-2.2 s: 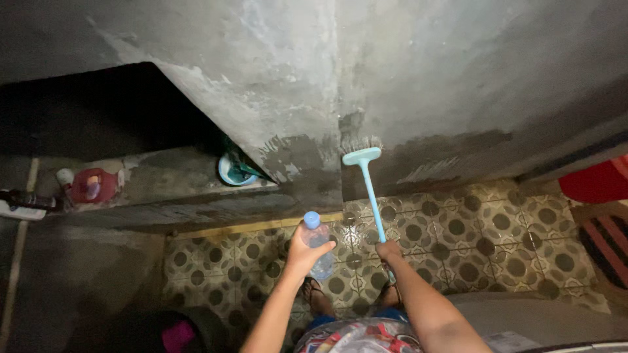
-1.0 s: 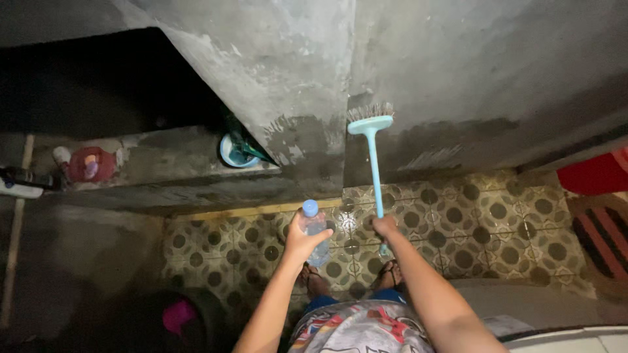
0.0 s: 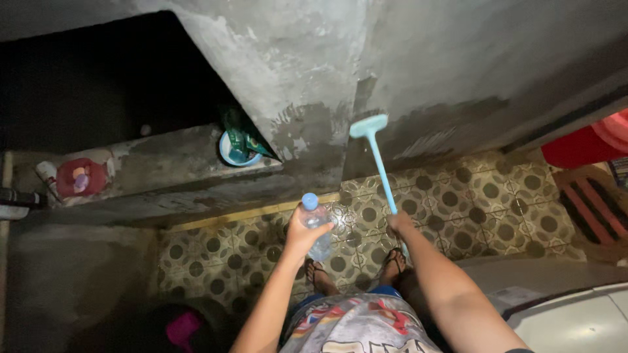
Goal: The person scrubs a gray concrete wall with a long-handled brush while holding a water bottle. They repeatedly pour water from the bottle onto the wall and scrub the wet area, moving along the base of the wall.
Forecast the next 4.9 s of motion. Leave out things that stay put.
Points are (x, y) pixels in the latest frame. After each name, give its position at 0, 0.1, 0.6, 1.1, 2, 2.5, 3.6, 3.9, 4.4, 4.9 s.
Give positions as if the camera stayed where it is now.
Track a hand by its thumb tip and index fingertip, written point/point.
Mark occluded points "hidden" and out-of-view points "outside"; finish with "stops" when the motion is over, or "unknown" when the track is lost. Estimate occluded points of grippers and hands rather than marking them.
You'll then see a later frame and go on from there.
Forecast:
light blue long-handled scrub brush: (381, 169) (382, 167) (373, 127) (366, 138) (398, 157) (365, 154) (420, 196) (394, 178) (386, 171) (365, 171)
clear plastic water bottle with blue cap: (316, 227) (316, 226) (316, 228) (308, 233) (318, 226) (313, 222) (338, 221) (338, 226) (307, 235) (304, 234)
left hand: (332, 225)/(318, 208) (331, 225)/(318, 205) (334, 226)/(318, 206) (323, 229)/(308, 207) (336, 223)/(321, 205) (328, 217)/(312, 202) (353, 222)/(345, 202) (353, 227)/(341, 203) (320, 231)/(306, 213) (318, 229)/(302, 211)
right hand: (388, 221)/(390, 228) (386, 219)/(387, 227) (362, 179)/(366, 186) (365, 187)/(370, 190) (390, 203)/(394, 209) (368, 197)/(378, 205) (421, 224)/(423, 221) (393, 190)/(386, 194) (389, 180)/(375, 179) (363, 177)/(352, 182)

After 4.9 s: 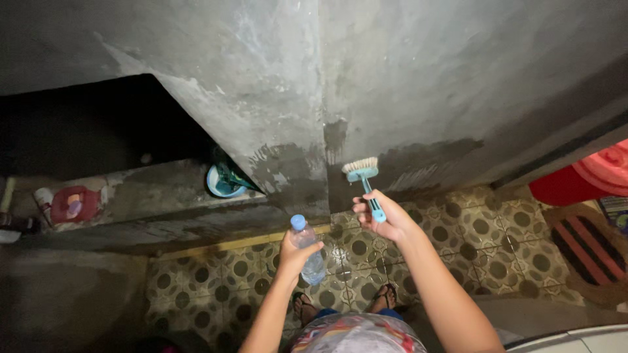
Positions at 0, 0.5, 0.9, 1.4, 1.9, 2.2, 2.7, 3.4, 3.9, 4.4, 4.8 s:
light blue long-handled scrub brush: (368, 189) (365, 190) (368, 193) (368, 201) (386, 193) (376, 200) (383, 221) (381, 214) (379, 215) (380, 216) (393, 200)
clear plastic water bottle with blue cap: (307, 249) (311, 248) (309, 245) (303, 249) (316, 242) (327, 243) (326, 242) (330, 241) (351, 211) (353, 208) (304, 246)
left hand: (321, 244)/(307, 227) (326, 244)/(312, 228) (322, 241)/(308, 225) (317, 246)/(300, 224) (328, 233)/(311, 216) (334, 229)/(320, 211) (330, 222)/(325, 208) (335, 221)/(328, 209) (354, 176)/(359, 180) (363, 178)/(364, 174) (319, 239)/(304, 226)
right hand: (366, 195)/(356, 199) (369, 198)/(352, 202) (376, 203)/(356, 203) (377, 217)/(357, 210) (384, 205)/(367, 198) (378, 214)/(361, 207) (399, 257)/(376, 238) (389, 238)/(371, 224) (379, 232)/(365, 221) (377, 230)/(368, 222) (397, 219)/(381, 209)

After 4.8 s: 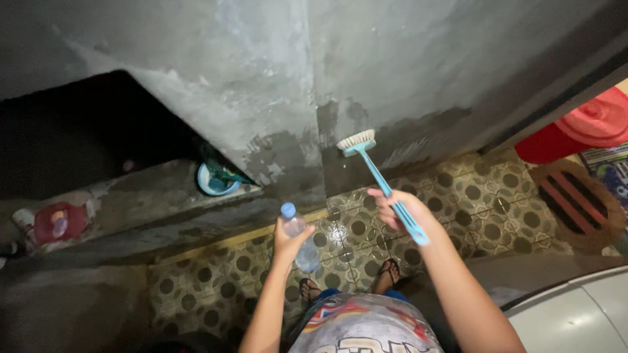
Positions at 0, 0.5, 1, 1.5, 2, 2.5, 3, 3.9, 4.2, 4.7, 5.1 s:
light blue long-handled scrub brush: (381, 181) (382, 176) (359, 184) (373, 183) (399, 177) (396, 186) (384, 182) (373, 155) (366, 152) (370, 157) (360, 173)
clear plastic water bottle with blue cap: (298, 237) (307, 234) (318, 229) (315, 226) (313, 224) (317, 226) (302, 233) (287, 233) (279, 235) (277, 237) (279, 231)
left hand: (312, 229)/(296, 217) (323, 227)/(305, 213) (333, 223)/(314, 205) (329, 220)/(309, 202) (328, 220)/(312, 203) (333, 223)/(317, 208) (316, 224)/(297, 207) (299, 226)/(280, 211) (292, 228)/(275, 216) (289, 231)/(269, 213) (288, 224)/(268, 207)
right hand: (387, 199)/(370, 192) (384, 185)/(366, 184) (365, 193)/(347, 194) (381, 190)/(360, 193) (405, 191)/(383, 191) (407, 199)/(380, 199) (389, 185)/(364, 192) (385, 152)/(351, 164) (374, 150)/(344, 162) (380, 156)/(350, 167) (374, 170)/(344, 184)

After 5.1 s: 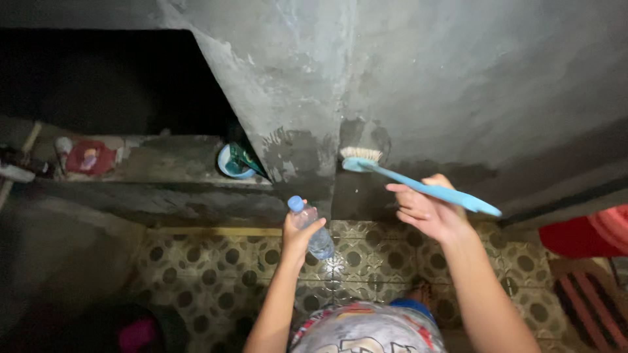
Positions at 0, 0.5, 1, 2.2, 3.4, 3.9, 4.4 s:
light blue long-handled scrub brush: (414, 184) (413, 191) (399, 195) (365, 193) (398, 202) (388, 202) (393, 201)
clear plastic water bottle with blue cap: (311, 227) (312, 231) (313, 233) (316, 232) (311, 231) (329, 235) (325, 234)
left hand: (323, 222)/(306, 203) (325, 226)/(308, 205) (327, 226)/(310, 207) (328, 227)/(312, 207) (325, 227)/(311, 214) (342, 231)/(329, 215) (339, 230)/(326, 213)
right hand: (430, 183)/(394, 192) (423, 193)/(392, 196) (402, 200)/(379, 202) (368, 187)/(352, 205) (401, 202)/(383, 207) (397, 201)/(376, 206) (404, 200)/(383, 202)

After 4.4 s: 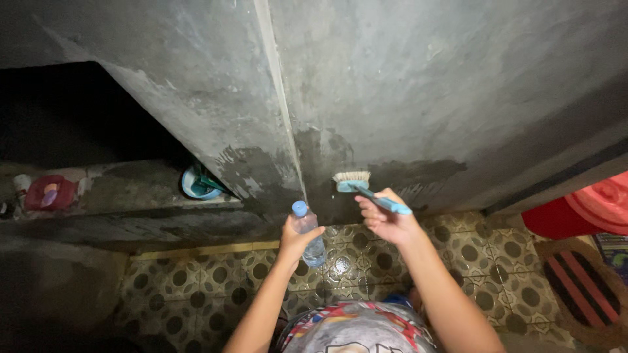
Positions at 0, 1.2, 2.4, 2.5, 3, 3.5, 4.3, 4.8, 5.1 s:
light blue long-handled scrub brush: (371, 195) (398, 202) (408, 205) (393, 200) (394, 195) (404, 195) (430, 204) (438, 217) (437, 216)
clear plastic water bottle with blue cap: (308, 233) (314, 234) (319, 238) (320, 236) (320, 239) (319, 237) (323, 238) stops
left hand: (322, 229)/(308, 213) (328, 232)/(316, 210) (333, 234)/(322, 210) (334, 234)/(323, 210) (334, 235)/(323, 210) (331, 234)/(321, 209) (335, 236)/(326, 211) stops
right hand: (382, 192)/(361, 197) (405, 206)/(385, 208) (412, 207)/(386, 212) (401, 200)/(378, 209) (403, 193)/(382, 203) (408, 195)/(387, 202) (442, 208)/(410, 209) (446, 226)/(420, 220) (443, 225)/(429, 221)

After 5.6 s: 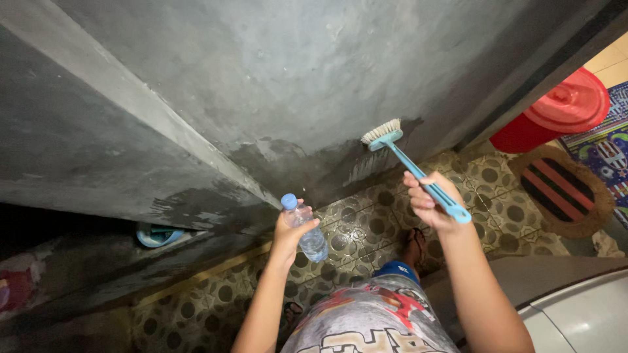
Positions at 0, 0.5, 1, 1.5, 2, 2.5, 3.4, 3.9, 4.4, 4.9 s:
light blue long-handled scrub brush: (415, 172) (408, 178) (407, 175) (385, 176) (360, 179) (352, 188) (405, 174) (415, 178) (426, 184) (422, 183)
clear plastic water bottle with blue cap: (304, 228) (320, 216) (317, 221) (307, 224) (299, 231) (299, 235) (313, 224) (318, 222) stops
left hand: (317, 223)/(302, 202) (333, 213)/(319, 193) (330, 218)/(315, 198) (318, 218)/(303, 200) (310, 225)/(294, 207) (310, 227)/(294, 209) (326, 219)/(312, 199) (332, 217)/(318, 196) stops
right hand: (423, 180)/(411, 176) (412, 193)/(399, 187) (411, 189)/(397, 186) (390, 179)/(374, 182) (362, 179)/(348, 189) (355, 190)/(338, 197) (413, 176)/(390, 180) (424, 182)/(403, 185) (429, 199)/(409, 194) (423, 198)/(408, 187)

